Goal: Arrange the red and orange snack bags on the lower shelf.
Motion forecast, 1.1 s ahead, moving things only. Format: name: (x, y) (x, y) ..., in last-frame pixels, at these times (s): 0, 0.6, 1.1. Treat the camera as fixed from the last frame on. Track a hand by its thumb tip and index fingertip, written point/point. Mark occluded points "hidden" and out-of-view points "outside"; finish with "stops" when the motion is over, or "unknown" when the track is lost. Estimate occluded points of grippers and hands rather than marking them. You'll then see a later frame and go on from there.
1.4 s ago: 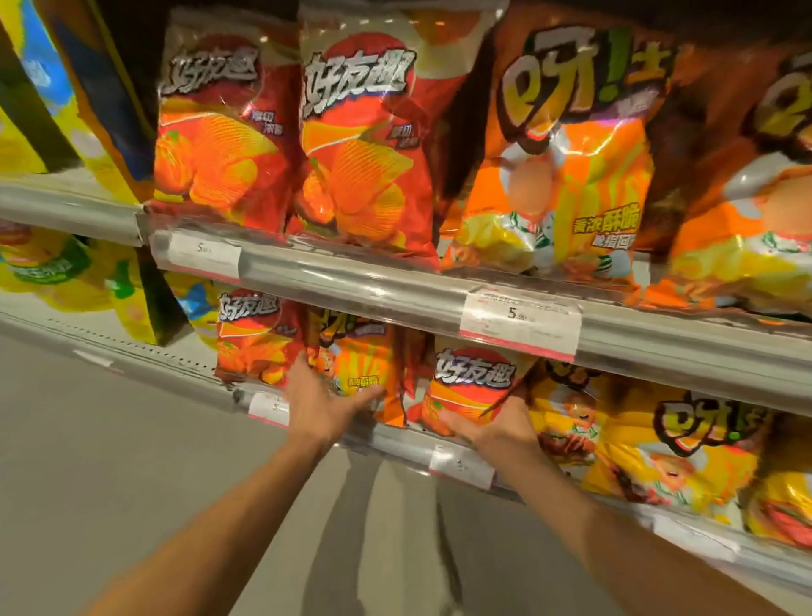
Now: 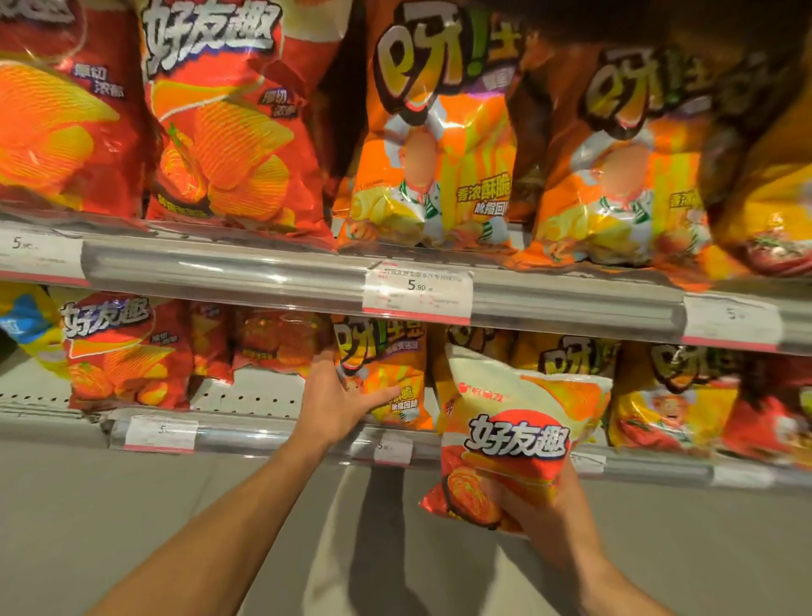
red Haoyouqu chip bag: (511, 441) (343, 406) (263, 354)
left hand: (401, 388)/(370, 375) (265, 434)/(243, 402) (214, 460)/(191, 399)
right hand: (479, 494)/(505, 431) (313, 464)/(355, 413) (232, 370)/(299, 343)

